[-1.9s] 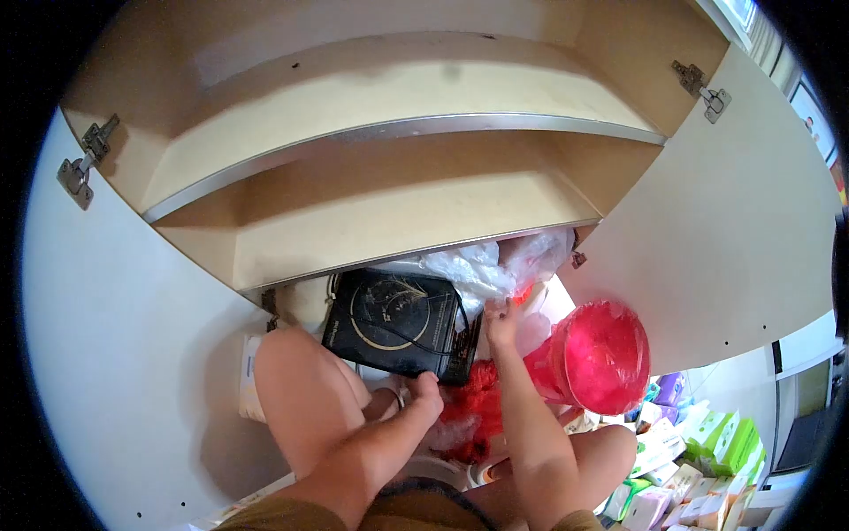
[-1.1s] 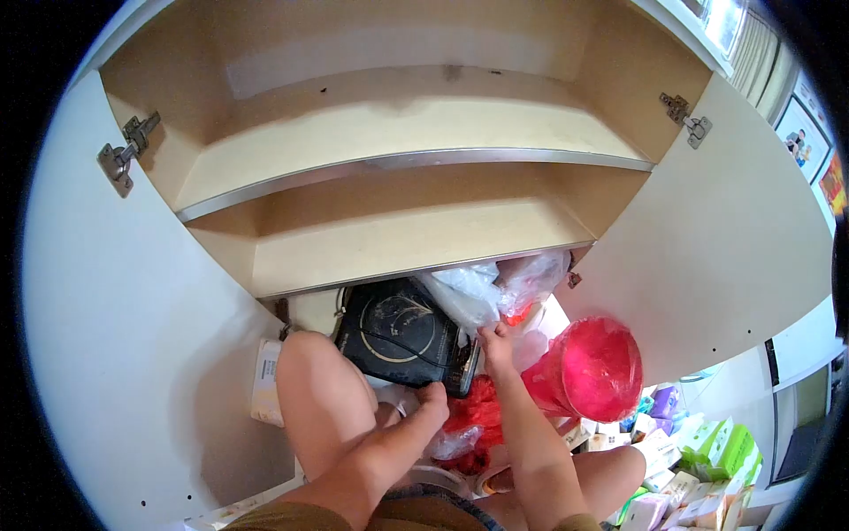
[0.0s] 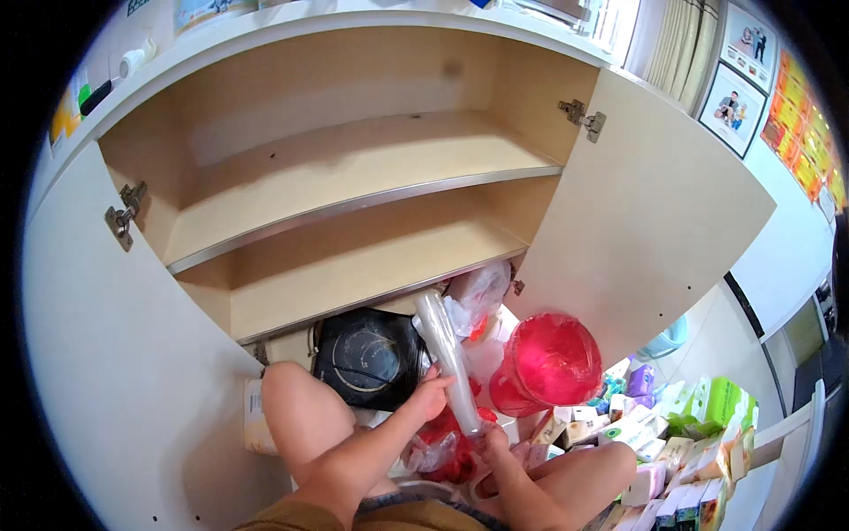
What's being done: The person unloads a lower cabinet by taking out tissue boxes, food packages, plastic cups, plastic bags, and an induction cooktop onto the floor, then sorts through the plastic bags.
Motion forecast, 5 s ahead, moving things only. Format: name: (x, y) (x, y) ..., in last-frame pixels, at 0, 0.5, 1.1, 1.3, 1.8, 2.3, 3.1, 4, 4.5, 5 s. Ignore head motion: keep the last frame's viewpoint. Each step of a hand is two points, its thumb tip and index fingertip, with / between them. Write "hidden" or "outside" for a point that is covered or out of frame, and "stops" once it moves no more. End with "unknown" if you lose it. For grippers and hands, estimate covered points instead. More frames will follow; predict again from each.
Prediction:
sleeve of clear plastic cups: (447, 361) (478, 337) (502, 325) (505, 321) (521, 321) (548, 271) (523, 258) (519, 313) (511, 328) (480, 345)
left hand: (454, 372)/(452, 355) (483, 376)/(469, 340) (484, 361)/(478, 321) (495, 354)/(490, 302) (515, 311)/(511, 266) (462, 340)/(457, 279) (376, 315)/(394, 273) (483, 295)/(517, 328) (513, 286)/(520, 261) (501, 274)/(502, 264)
right hand: (482, 418)/(478, 416) (480, 403)/(489, 379) (517, 322)/(539, 282) (521, 310)/(543, 280) (564, 271)/(568, 265) (656, 214)/(642, 212) (675, 213)/(661, 209) (624, 200)/(609, 184) (552, 256)/(554, 248) (509, 299)/(531, 247)

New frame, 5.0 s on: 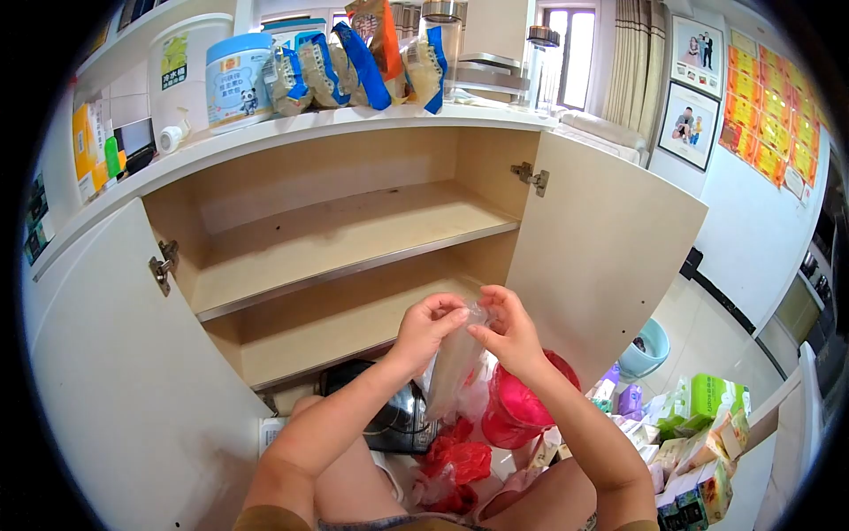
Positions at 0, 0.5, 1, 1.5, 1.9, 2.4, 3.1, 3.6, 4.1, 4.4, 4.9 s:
sleeve of clear plastic cups: (454, 364) (436, 358) (425, 368) (419, 368) (419, 369) (431, 375) (462, 374) (440, 369) (414, 381) (417, 368) (630, 383)
left hand: (463, 309)/(464, 303) (442, 296)/(440, 296) (446, 300)/(445, 295) (444, 301)/(442, 294) (444, 304)/(440, 291) (464, 327)/(464, 309) (465, 314)/(464, 310) (449, 316)/(444, 288) (449, 325)/(453, 290) (439, 317)/(443, 277) (537, 344)/(543, 327)
right hand: (472, 327)/(485, 288) (470, 329)/(468, 319) (448, 326)/(449, 324) (452, 318)/(454, 313) (451, 317)/(449, 311) (472, 317)/(469, 316) (479, 327)/(481, 314) (457, 333)/(454, 310) (454, 322)/(454, 308) (453, 312)/(453, 297) (704, 387)/(701, 383)

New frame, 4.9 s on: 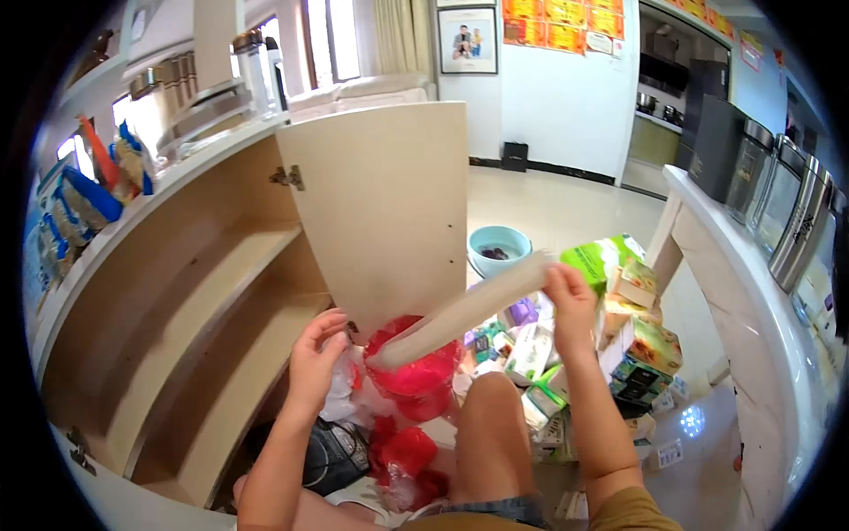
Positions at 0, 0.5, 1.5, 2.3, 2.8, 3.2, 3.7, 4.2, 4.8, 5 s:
black induction cooktop: (322, 454) (322, 454) (322, 454) (322, 454) (322, 454) (305, 456) (301, 456) stops
sleeve of clear plastic cups: (464, 311) (531, 292) (456, 283) hidden hidden hidden hidden hidden hidden hidden
small white plastic bag: (340, 396) (340, 396) (340, 396) (340, 396) (340, 396) (340, 396) (340, 396) (340, 396) (340, 396) (327, 409)
left hand: (342, 332)/(340, 313) (412, 339)/(417, 329) (417, 343)/(418, 343) (327, 392)/(332, 388) (322, 443)/(322, 443) (331, 455)/(328, 456) (336, 445)/(326, 440) (333, 429)/(324, 423) (309, 421)/(294, 417) (318, 423)/(311, 419)
right hand: (551, 271)/(546, 267) (563, 269)/(566, 267) (472, 296)/(472, 296) (481, 276)/(481, 267) (330, 388)/(326, 392) (355, 436)/(354, 434) (348, 439)/(352, 432) (336, 436)/(336, 436) (334, 452)/(334, 443) (336, 459)/(335, 446)

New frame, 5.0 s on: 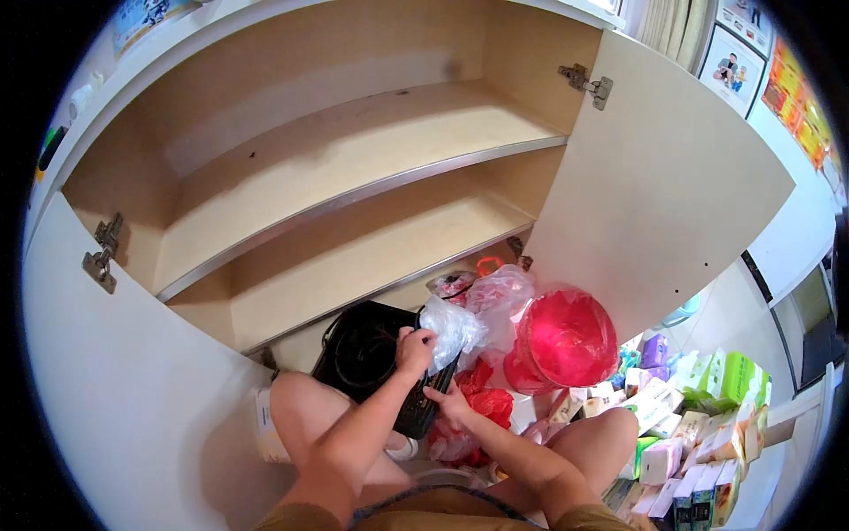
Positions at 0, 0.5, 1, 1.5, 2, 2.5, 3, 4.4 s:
black induction cooktop: (385, 361) (383, 363) (381, 363) (383, 363) (385, 364) (389, 364) (391, 365) (631, 393)
small white plastic bag: (450, 329) (462, 330) (465, 344) (478, 358) (471, 353) (487, 366) (487, 366) hidden
left hand: (434, 339)/(429, 330) (451, 346)/(449, 336) (457, 338)/(458, 322) (465, 358)/(472, 342) (454, 349)/(444, 340) (475, 359)/(479, 354) (423, 301)/(427, 299) (566, 382)/(579, 361)
right hand: (425, 386)/(432, 370) (428, 394)/(430, 378) (436, 402)/(428, 386) (430, 404)/(426, 386) (430, 405)/(422, 395) (432, 404)/(428, 387) (426, 382)/(423, 380) (650, 435)/(645, 415)

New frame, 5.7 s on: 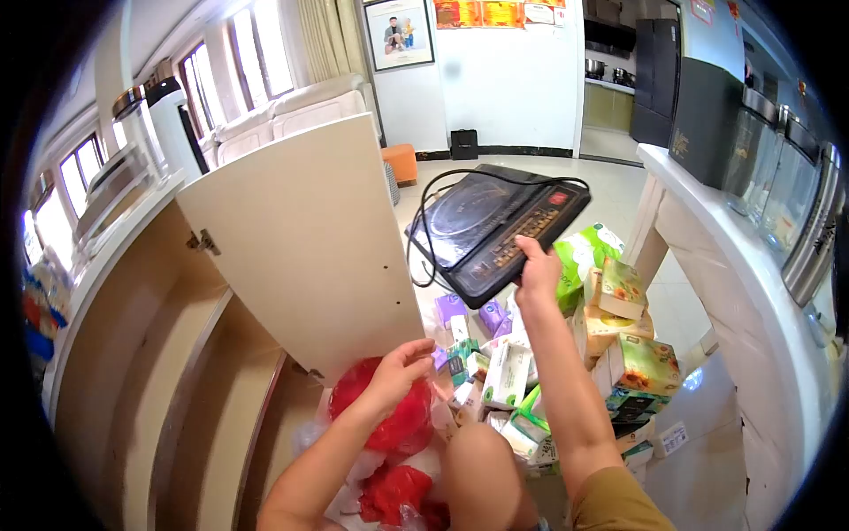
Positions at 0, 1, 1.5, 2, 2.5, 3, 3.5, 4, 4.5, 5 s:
black induction cooktop: (494, 228) (407, 275) (387, 297) (378, 311) (385, 302) hidden hidden hidden hidden hidden
large translucent plastic bag: (317, 437) (317, 437) (317, 437) (317, 437) (317, 437) (317, 437) (317, 437) (317, 437) (296, 470) (321, 477)
orange plastic bag: hidden hidden hidden hidden hidden hidden hidden hidden (296, 484) (322, 454)
left hand: (428, 359)/(431, 340) (434, 326)/(425, 325) (437, 324)/(424, 323) (438, 320)/(427, 312) (452, 325)/(447, 322) (399, 410)/(402, 401) (352, 481)/(345, 474) (320, 449)/(286, 446) (273, 468)/(285, 464) (246, 466)/(254, 463)
right hand: (519, 237)/(525, 230) (416, 279)/(417, 275) (397, 298)/(396, 300) (395, 323)/(393, 321) (426, 312)/(424, 307) (425, 325)/(417, 320) (362, 433)/(355, 429) (365, 422)/(358, 419) (351, 449)/(320, 427) (315, 440)/(309, 431)

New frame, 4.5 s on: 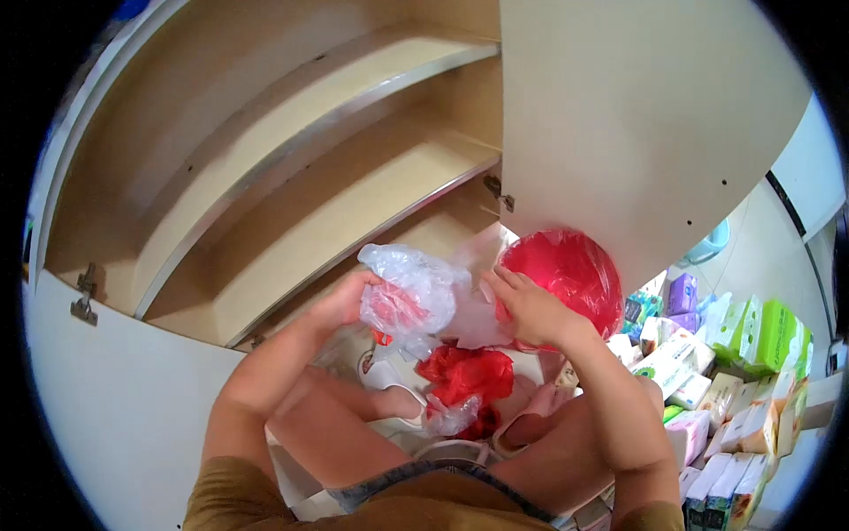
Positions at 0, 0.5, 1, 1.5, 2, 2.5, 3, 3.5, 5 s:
large translucent plastic bag: (411, 292) (437, 323) (457, 234) (490, 233) (491, 258) (450, 267) (375, 262) (387, 289) (344, 320)
orange plastic bag: (395, 305) (468, 302) (460, 277) (438, 281) (467, 382) (467, 382) (467, 382) (466, 367) (412, 329)
left hand: (385, 271)/(402, 274) (356, 251)/(368, 254) (379, 260)/(382, 260) (371, 285)/(383, 269) (422, 301)/(389, 256) (355, 249)/(359, 245) (301, 234)/(318, 230) (351, 265)/(346, 224) (334, 250)/(354, 253)
right hand: (502, 321)/(489, 270) (473, 281)/(470, 264) (500, 265)/(494, 247) (549, 221)/(527, 224) (566, 212)/(530, 215) (539, 236)/(542, 232) (474, 296)/(468, 294) (494, 387)/(483, 365) (416, 306)/(421, 296)

